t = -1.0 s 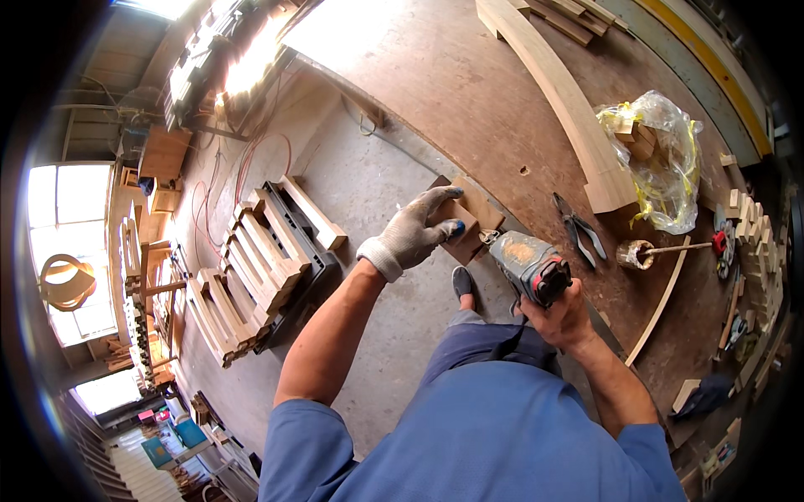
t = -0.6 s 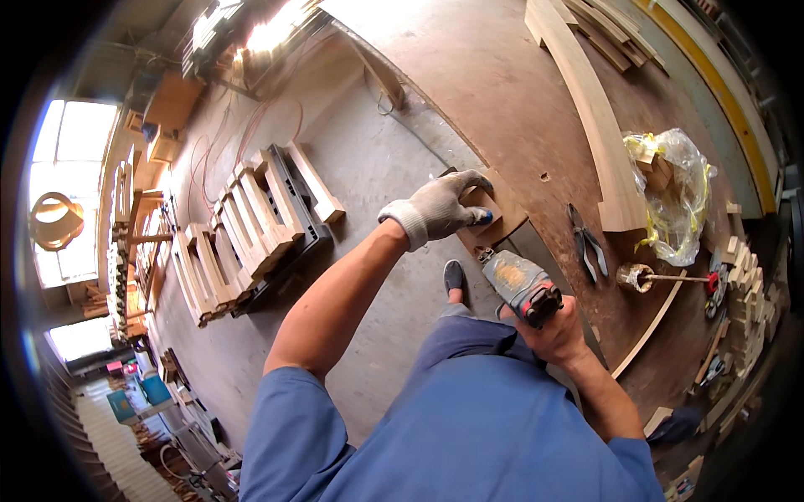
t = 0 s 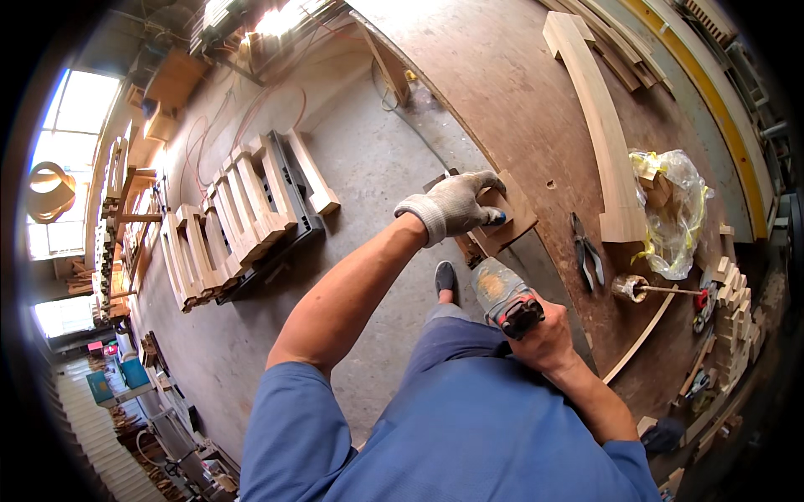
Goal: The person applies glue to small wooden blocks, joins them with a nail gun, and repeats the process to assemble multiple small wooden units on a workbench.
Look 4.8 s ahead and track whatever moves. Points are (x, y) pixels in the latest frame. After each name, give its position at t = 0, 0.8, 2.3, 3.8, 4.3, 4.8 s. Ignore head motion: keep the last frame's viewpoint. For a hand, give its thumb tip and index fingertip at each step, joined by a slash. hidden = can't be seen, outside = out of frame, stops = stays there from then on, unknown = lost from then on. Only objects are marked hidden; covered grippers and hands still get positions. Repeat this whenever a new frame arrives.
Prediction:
gray and red nail gun: (504, 296) (542, 279) (557, 269) (605, 321) (665, 378) (659, 365)
left hand: (496, 215)/(498, 193) (491, 218)/(494, 198) (491, 219)/(494, 194) (486, 218)/(484, 190) (489, 253)/(467, 172) (500, 233)/(476, 185)
right hand: (505, 314)/(511, 300) (523, 314)/(533, 306) (538, 303)/(545, 300) (579, 348)/(586, 334) (642, 383)/(651, 381) (620, 337)/(632, 323)

